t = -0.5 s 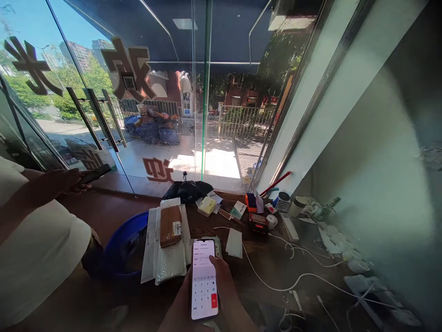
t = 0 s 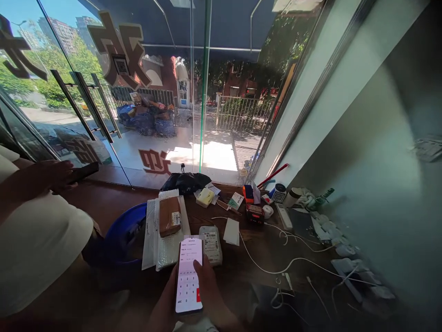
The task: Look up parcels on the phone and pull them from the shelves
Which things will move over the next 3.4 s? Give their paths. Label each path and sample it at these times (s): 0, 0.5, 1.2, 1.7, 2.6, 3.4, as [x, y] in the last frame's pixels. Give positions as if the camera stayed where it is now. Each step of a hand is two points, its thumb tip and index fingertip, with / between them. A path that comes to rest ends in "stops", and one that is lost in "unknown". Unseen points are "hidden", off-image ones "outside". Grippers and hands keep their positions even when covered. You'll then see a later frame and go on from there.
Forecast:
left hand: [180, 267]/[187, 259] [179, 270]/[183, 261] [177, 279]/[179, 260] [182, 292]/[182, 261] [178, 284]/[178, 261] unknown
right hand: [194, 260]/[192, 254] [190, 262]/[189, 257] [190, 288]/[190, 261] [191, 296]/[192, 262] [193, 301]/[191, 263] [192, 293]/[190, 263]

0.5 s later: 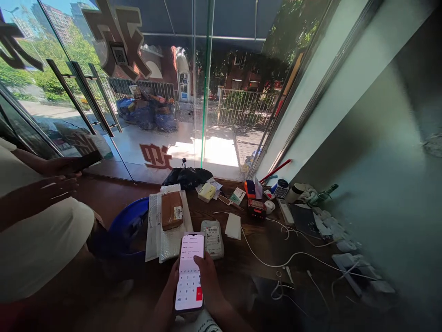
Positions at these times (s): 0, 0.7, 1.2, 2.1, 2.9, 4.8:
left hand: [181, 262]/[185, 254] [180, 272]/[182, 253] [186, 284]/[185, 254] [181, 276]/[181, 254] unknown
right hand: [193, 256]/[192, 251] [193, 280]/[193, 254] [194, 288]/[195, 255] [197, 293]/[194, 257] [196, 285]/[193, 256] [189, 296]/[192, 261]

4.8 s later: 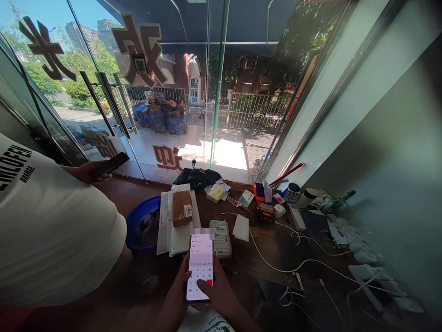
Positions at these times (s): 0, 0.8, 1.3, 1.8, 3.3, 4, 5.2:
smartphone: [200, 266] [199, 264] [197, 255] hidden [200, 261] stops
right hand: [199, 286]/[201, 255] [207, 267]/[205, 246] unknown

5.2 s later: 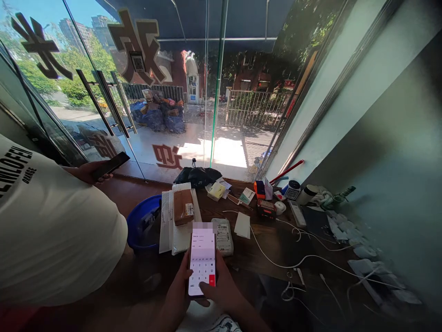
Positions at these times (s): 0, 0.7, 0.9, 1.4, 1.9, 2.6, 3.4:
left hand: [195, 270]/[190, 247] [193, 269]/[189, 247] [190, 272]/[186, 237] [193, 272]/[188, 247] [194, 272]/[188, 247] [194, 270]/[188, 247] [193, 271]/[192, 239]
right hand: [203, 288]/[203, 251] [201, 276]/[204, 248] [203, 276]/[205, 248] [203, 275]/[206, 247] [202, 275]/[206, 247] [202, 272]/[204, 248] [210, 248]/[202, 247]

